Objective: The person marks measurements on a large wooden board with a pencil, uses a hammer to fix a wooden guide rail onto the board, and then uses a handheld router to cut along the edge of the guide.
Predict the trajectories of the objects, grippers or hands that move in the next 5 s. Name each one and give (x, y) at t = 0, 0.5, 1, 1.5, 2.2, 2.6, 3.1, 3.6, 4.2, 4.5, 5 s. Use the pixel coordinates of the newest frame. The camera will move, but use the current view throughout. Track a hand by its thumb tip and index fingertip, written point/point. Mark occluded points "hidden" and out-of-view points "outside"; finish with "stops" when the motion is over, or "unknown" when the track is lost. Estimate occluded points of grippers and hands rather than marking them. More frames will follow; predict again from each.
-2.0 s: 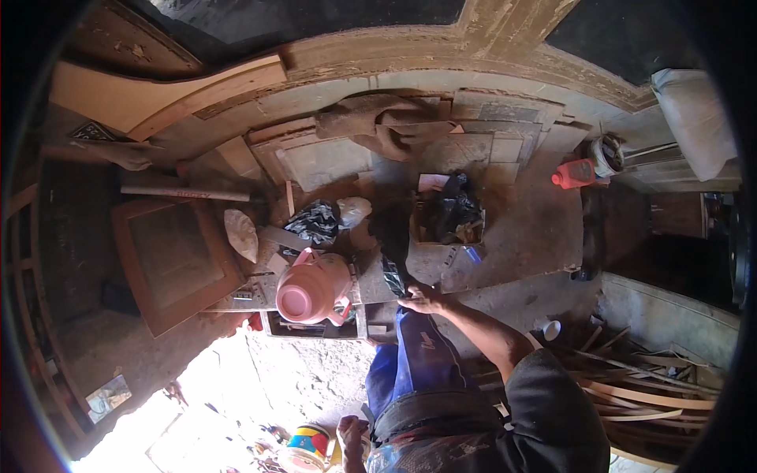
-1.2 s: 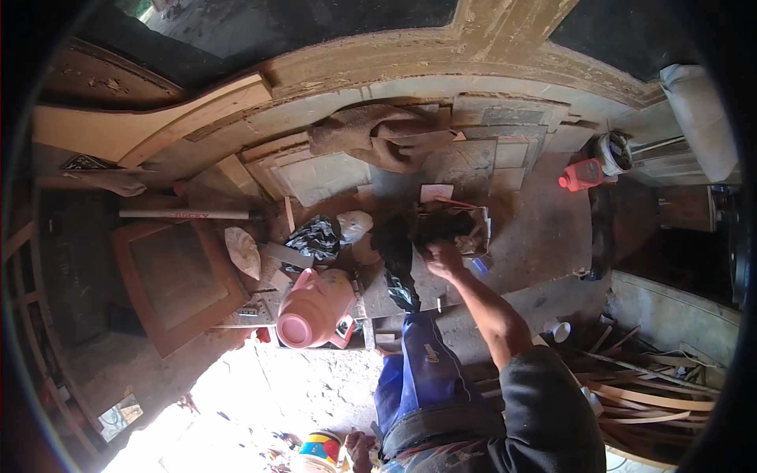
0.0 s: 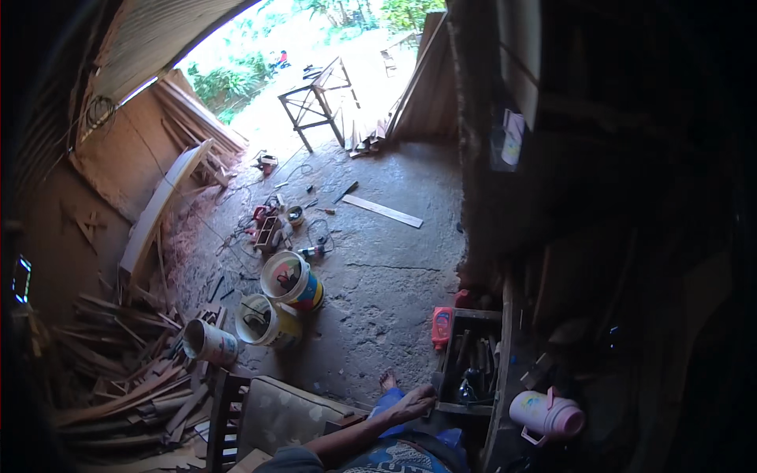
red pencil: hidden hidden (326, 178) (296, 126) (277, 108) (272, 107) hidden hidden (190, 163) (181, 171) (173, 178)
small wooden block: hidden hidden (270, 200) (287, 143) hidden hidden hidden hidden (174, 196) (163, 205) (160, 215)
left hand: (435, 399)/(436, 399) (348, 293)/(351, 303) (263, 200)/(270, 201) (281, 145)/(287, 143) (271, 118)/(278, 116) (270, 128)/(269, 129) (234, 154)/(235, 155) (211, 172)/(211, 173) (173, 196)/(174, 197) (162, 205)/(163, 207) (160, 214)/(160, 216)
right hand: (497, 454)/(497, 451) (348, 300)/(350, 301) (323, 178)/(325, 180) (294, 117)/(296, 118) (276, 103)/(276, 104) (269, 107)/(270, 110) (281, 138)/(283, 140) (239, 148)/(241, 149) (185, 166)/(188, 172) (177, 174)/(180, 178) (169, 181)/(171, 185)

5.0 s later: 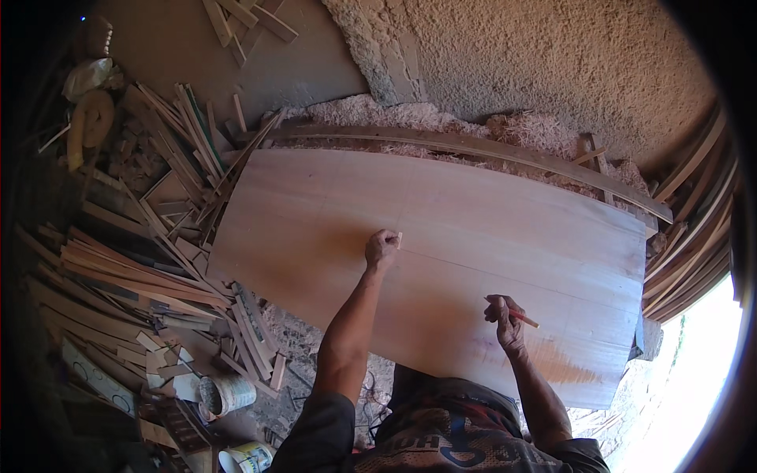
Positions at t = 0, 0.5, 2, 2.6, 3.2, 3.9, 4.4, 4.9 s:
red pencil: (515, 313) (505, 293) (421, 264) (420, 262) (444, 260) (447, 258) (444, 257) (427, 246)
small wooden block: (399, 239) (401, 241) (403, 239) (404, 238) (404, 234) (407, 222) stops
left hand: (397, 237)/(394, 238) (399, 242)/(395, 243) (401, 239)/(397, 241) (403, 240)/(399, 242) (402, 235)/(398, 238) (405, 223)/(400, 226) stops
right hand: (501, 298)/(489, 300) (490, 276)/(479, 279) (409, 260)/(407, 256) (406, 259)/(406, 253) (428, 250)/(429, 251) (434, 248)/(434, 249) (432, 247)/(433, 249) (417, 242)/(417, 240)

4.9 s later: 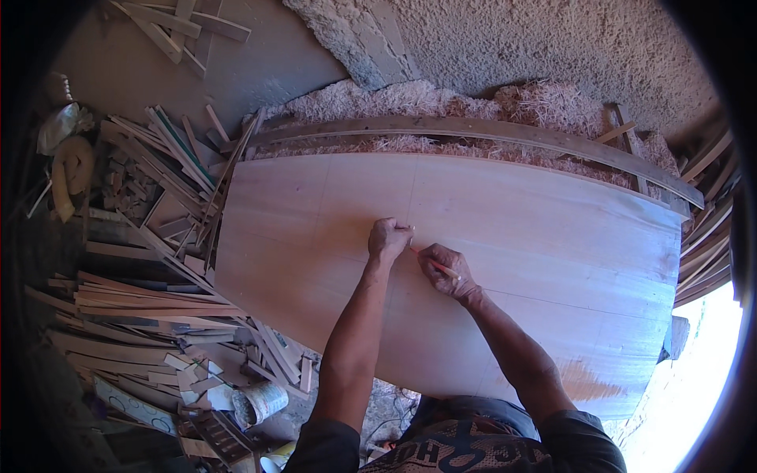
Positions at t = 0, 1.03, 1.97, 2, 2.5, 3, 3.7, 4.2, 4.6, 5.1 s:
red pencil: (436, 265) (432, 260) (438, 260) (439, 260) (439, 240) (435, 236) (447, 235) (446, 235) (446, 237) (449, 215)
small wooden block: (412, 229) (411, 229) (412, 212) (412, 212) (414, 211) (415, 211) (415, 210) (416, 194) stops
left hand: (407, 232)/(405, 233) (409, 231)/(406, 234) (407, 213)/(406, 212) (407, 212)/(406, 212) (409, 213)/(407, 213) (409, 214)/(409, 213) (411, 209)/(407, 213) (410, 194)/(405, 196) (412, 193)/(408, 194) (415, 194)/(412, 194)
right hand: (423, 262)/(423, 259) (418, 257)/(417, 254) (425, 253)/(425, 251) (425, 253)/(425, 251) (426, 237)/(426, 233) (423, 234)/(423, 229) (429, 231)/(429, 229) (430, 232)/(430, 230) (429, 231)/(429, 230) (434, 209)/(434, 209)

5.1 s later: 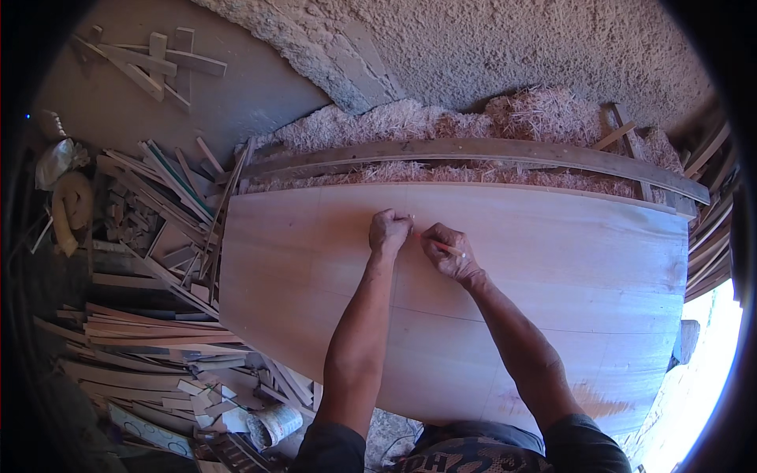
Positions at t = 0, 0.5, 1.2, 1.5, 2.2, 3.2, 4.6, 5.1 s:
red pencil: (442, 246) (436, 247) (434, 244) (445, 241) (479, 310) (486, 328) (479, 327) (474, 334)
small wooden block: (412, 221) (412, 221) (411, 219) (418, 217) (360, 338) (374, 369) stops
left hand: (408, 222)/(405, 223) (408, 219)/(406, 221) (409, 219)/(407, 221) (414, 219)/(412, 218) (358, 337)/(356, 344) (372, 370)/(369, 371) stops
right hand: (426, 241)/(427, 241) (422, 246)/(418, 242) (420, 243)/(418, 239) (429, 237)/(427, 236) (461, 305)/(461, 302) (476, 310)/(479, 294) (465, 313)/(464, 298) (455, 323)/(455, 309)

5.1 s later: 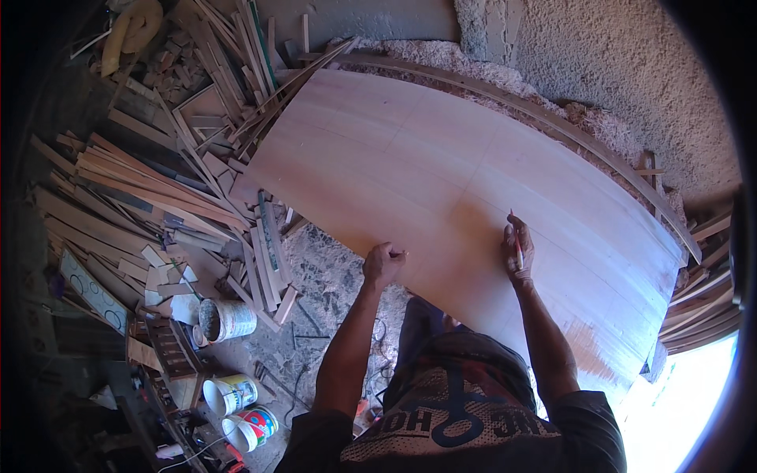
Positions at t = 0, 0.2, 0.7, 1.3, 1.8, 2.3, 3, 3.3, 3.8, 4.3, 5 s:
red pencil: (518, 246) (477, 269) (425, 289) (422, 287) (441, 286) (449, 280) (438, 271) (436, 270) (435, 271) (435, 270) (469, 263)
small wooden block: (406, 254) (403, 253) (408, 255) (409, 254) (411, 249) (419, 239) (420, 237) (419, 238) (420, 239) (418, 238) (429, 221)
left hand: (404, 255)/(396, 256) (405, 254)/(397, 256) (407, 254)/(399, 254) (409, 255)/(400, 254) (410, 249)/(402, 250) (418, 238)/(411, 240) (418, 238)/(411, 238) (418, 239)/(411, 239) (418, 238)/(411, 239) (417, 238)/(410, 239) (427, 221)/(421, 222)
right hand: (508, 229)/(510, 218) (463, 255)/(462, 245) (412, 282)/(410, 276) (412, 281)/(410, 274) (427, 279)/(425, 276) (437, 274)/(436, 269) (430, 269)/(428, 263) (424, 266)/(422, 259) (424, 265)/(420, 256) (422, 262)/(419, 255) (458, 254)/(456, 252)

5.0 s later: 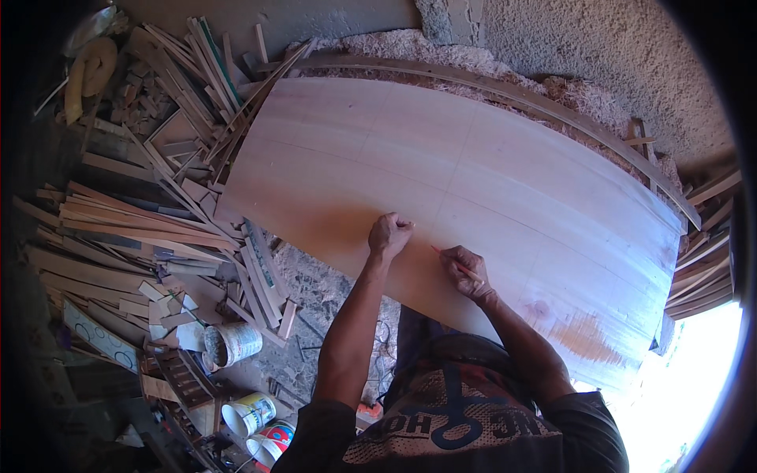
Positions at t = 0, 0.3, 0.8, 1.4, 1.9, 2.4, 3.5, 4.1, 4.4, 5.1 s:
red pencil: (460, 267) (459, 268) (459, 269) (440, 259) (430, 265) (427, 264) (436, 258) (433, 258) (433, 253) (435, 243)
small wooden block: (413, 226) (410, 228) (410, 228) (409, 230) (408, 229) (410, 229) (416, 211) stops
left hand: (411, 227)/(405, 228) (410, 229)/(403, 230) (410, 229)/(403, 230) (408, 228)/(401, 231) (408, 229)/(400, 230) (408, 229)/(403, 228) (413, 209)/(408, 211) stops
right hand: (447, 260)/(445, 257) (447, 261)/(444, 258) (447, 261)/(443, 257) (426, 254)/(424, 249) (416, 257)/(414, 252) (415, 257)/(412, 247) (420, 252)/(419, 246) (419, 252)/(417, 245) (421, 246)/(419, 244) (422, 237)/(420, 230)

